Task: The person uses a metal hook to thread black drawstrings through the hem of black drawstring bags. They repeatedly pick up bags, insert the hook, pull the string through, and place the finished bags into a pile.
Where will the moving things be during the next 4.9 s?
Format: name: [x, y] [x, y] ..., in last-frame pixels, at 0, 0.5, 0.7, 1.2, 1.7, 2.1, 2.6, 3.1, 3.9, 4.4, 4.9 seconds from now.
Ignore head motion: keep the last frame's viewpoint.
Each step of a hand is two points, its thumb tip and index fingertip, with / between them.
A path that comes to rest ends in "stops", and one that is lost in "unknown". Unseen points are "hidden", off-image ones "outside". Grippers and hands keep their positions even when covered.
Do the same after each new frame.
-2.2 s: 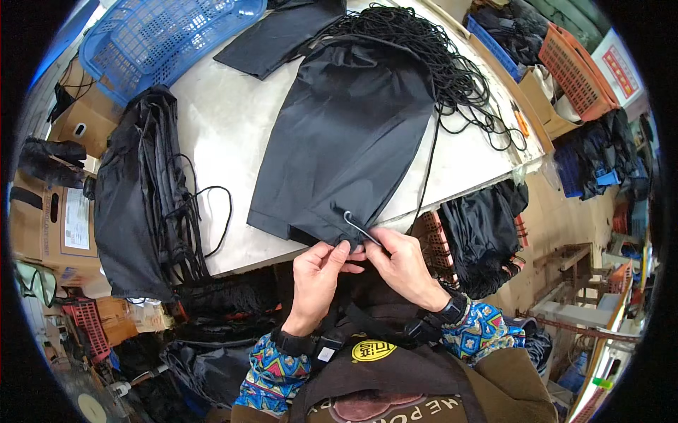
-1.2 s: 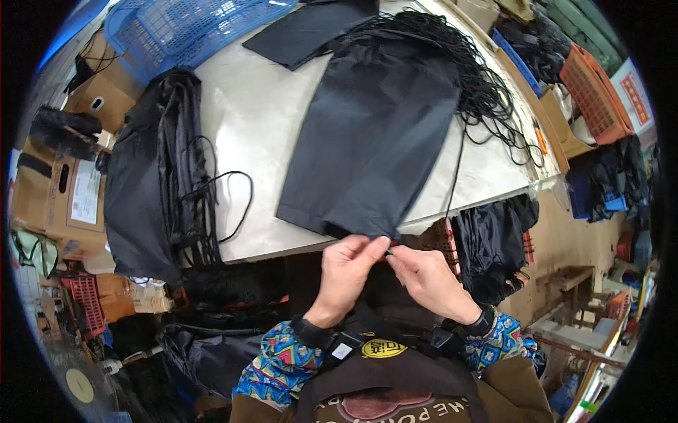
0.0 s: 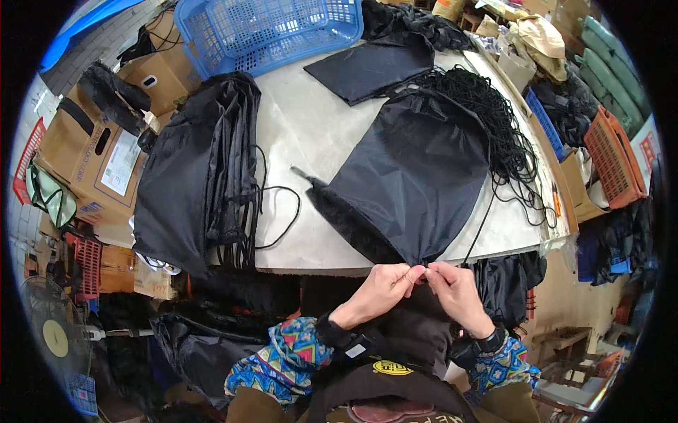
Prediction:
black drawstring bag: [413, 178] [432, 121] [442, 162] [359, 157] [383, 154] [384, 158] [388, 157] [371, 151] [385, 149] [382, 164] [384, 168]
metal threading hook: [307, 178] [488, 196] [559, 208] [589, 298] [432, 228] [418, 236] [420, 259] [400, 253] [421, 262] [437, 273] [450, 272]
black drawstring cord: [479, 227] [486, 200] [535, 211] [488, 280] [429, 225] [417, 234] [417, 250] [397, 244] [421, 259] [437, 270] [447, 268]
left hand: [421, 271]/[412, 284] [395, 231]/[398, 223] [379, 241]/[395, 226] [278, 205]/[284, 202] [394, 245]/[392, 235] [398, 240]/[401, 246] [395, 233]/[399, 238] [357, 218]/[365, 226] [398, 245]/[404, 262] [375, 227]/[375, 253] [344, 213]/[357, 228]
right hand: [430, 271]/[426, 275] [457, 244]/[464, 219] [560, 219]/[549, 193] [615, 306]/[618, 299] [426, 236]/[422, 232] [416, 244]/[417, 246] [431, 275]/[433, 270] [434, 279]/[432, 266] [445, 284]/[441, 283] [447, 286]/[440, 294] [459, 287]/[452, 292]

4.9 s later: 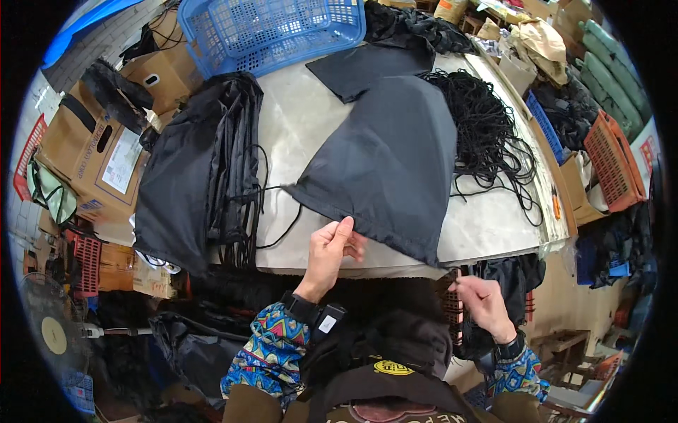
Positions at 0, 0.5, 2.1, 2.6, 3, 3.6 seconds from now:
black drawstring bag: [387, 171] [395, 172] [459, 171] [432, 162] [432, 162] [380, 162]
metal threading hook: [450, 275] [478, 278] hidden [474, 231] [583, 250] [440, 243]
black drawstring cord: [447, 271] [476, 276] hidden [456, 221] [334, 233] [310, 256]
left hand: [346, 215]/[358, 230] [319, 201]/[342, 206] [380, 228]/[392, 227] [425, 236]/[416, 205] [323, 246]/[324, 226] [299, 202]/[303, 175]
right hand: [459, 290]/[452, 294] [496, 287]/[486, 289] unknown

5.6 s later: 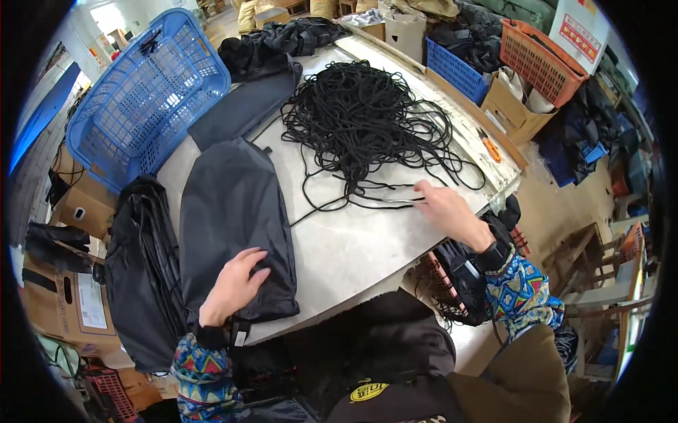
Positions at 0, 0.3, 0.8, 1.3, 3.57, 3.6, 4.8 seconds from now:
black drawstring bag: [235, 224] [227, 225] [235, 230] [255, 222] stops
metal threading hook: [403, 200] [379, 216] [404, 186] [394, 211] [356, 326] [357, 325] [349, 334]
black drawstring cord: [312, 214] [332, 210] [375, 234] [375, 234] [382, 271] stops
left hand: [262, 269]/[264, 254] [318, 216]/[314, 210] [289, 288]/[272, 264] [362, 248]/[345, 248] [316, 339]/[321, 332] stops
right hand: [423, 202]/[424, 191] [397, 218]/[398, 211] [419, 200]/[421, 187] [409, 213]/[413, 210] [375, 332]/[365, 325] [376, 330]/[366, 323] [366, 341]/[354, 333]

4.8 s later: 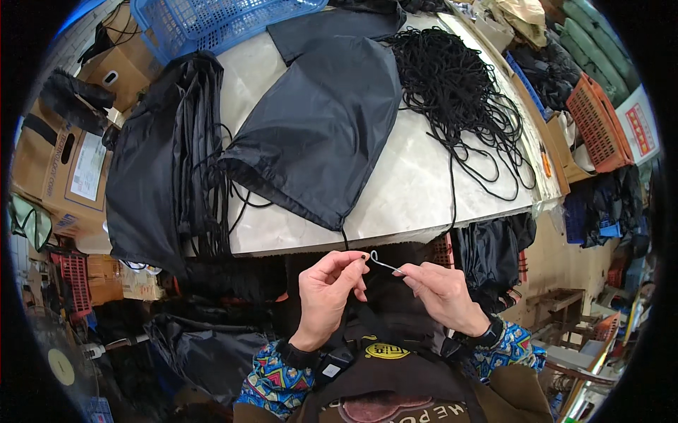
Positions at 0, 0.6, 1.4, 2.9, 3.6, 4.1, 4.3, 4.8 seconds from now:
black drawstring bag: [321, 129] [321, 129] [321, 129] [340, 141] [345, 146] [334, 144] [329, 144] [321, 140]
metal threading hook: [394, 269] [390, 268] [394, 271] [388, 222] [404, 227] [403, 244] [392, 240] [393, 236]
left hand: [359, 263]/[364, 254] [365, 265]/[369, 258] [367, 267]/[371, 250] [374, 222]/[374, 236] [371, 223]/[378, 230] [376, 224]/[377, 230] [372, 222]/[373, 229] [358, 215]/[361, 216]
right hand: [408, 282]/[402, 268] [406, 281]/[399, 269] [415, 282]/[405, 269] [390, 240]/[395, 226] [407, 241]/[405, 231] [413, 254]/[419, 252] [402, 250]/[408, 248] [407, 248]/[407, 245]

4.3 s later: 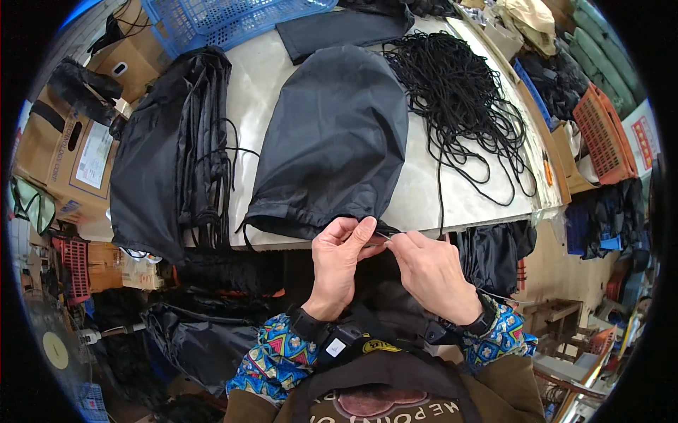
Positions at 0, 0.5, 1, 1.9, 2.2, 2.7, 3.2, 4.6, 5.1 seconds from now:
black drawstring bag: [331, 143] [321, 139] [309, 132] [354, 121] [363, 110] [366, 114] [436, 109] [361, 100] [372, 99]
metal threading hook: [387, 239] [388, 236] [382, 218] [438, 219] [413, 218] [418, 213] [590, 132] [387, 165] [389, 185]
black drawstring cord: [245, 235] [245, 235] [245, 235] [245, 235] [245, 235] [245, 235] [316, 205] [372, 225] [376, 225]
black drawstring cord: [441, 206] [439, 207] [434, 190] [441, 217] [458, 182] [458, 184] [569, 140] [395, 174] [391, 186]
left hand: [367, 221]/[368, 228] [354, 213]/[357, 215] [334, 195]/[337, 203] [345, 161]/[360, 183] [378, 179]/[381, 211] [374, 171]/[378, 165] [417, 202]/[420, 190] [361, 189]/[362, 193] [366, 178]/[372, 186]
right hand: [396, 250]/[401, 249] [401, 248]/[401, 245] [410, 245]/[397, 207] [450, 225]/[449, 217] [420, 221]/[420, 218] [435, 224]/[430, 220] [579, 151]/[572, 119] [393, 173]/[381, 183] [399, 195]/[384, 201]

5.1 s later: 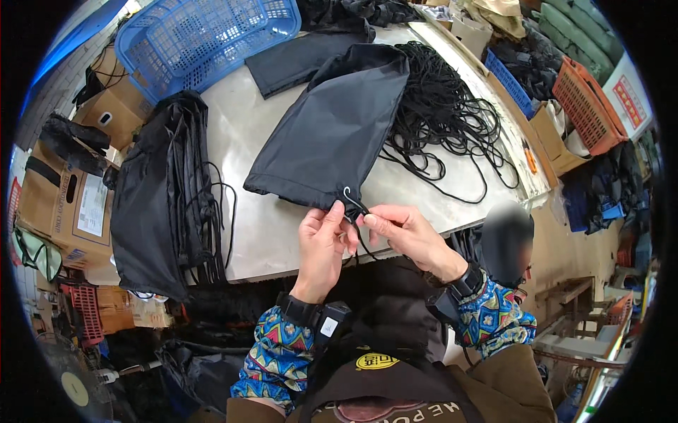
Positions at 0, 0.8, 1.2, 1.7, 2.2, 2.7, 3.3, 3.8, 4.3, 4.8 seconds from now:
black drawstring bag: [331, 129] [342, 136] [337, 139] [342, 140] [322, 133] [329, 139] [400, 129] [470, 218] [431, 234] [325, 250]
metal threading hook: [360, 207] [361, 204] [381, 235] [380, 248] [391, 233] [411, 239] [314, 55] [507, 119] [479, 134] [605, 158]
black drawstring cord: [362, 243] [358, 249] [358, 244] [365, 251] [334, 244] [373, 241] [383, 259] hidden hidden hidden
black drawstring cord: [362, 208] [362, 205] [378, 232] [375, 247] [369, 230] [401, 235] [283, 60] [474, 131] [455, 149] [470, 164]
left hand: [337, 205]/[344, 210] [343, 228]/[353, 224] [336, 220]/[345, 221] [346, 224]/[348, 224] [291, 202]/[302, 214] [339, 205]/[352, 223] [380, 214]/[378, 211] [379, 232]/[377, 221] [361, 235]/[363, 220] [269, 229]/[246, 216]
right hand: [370, 216]/[359, 223] [369, 219]/[356, 230] [392, 247]/[390, 241] [396, 262]/[393, 253] [435, 247]/[428, 233] [444, 254]/[442, 246] [416, 239]/[415, 235] [493, 132]/[474, 121] [463, 145]/[444, 143] [598, 152]/[594, 140]

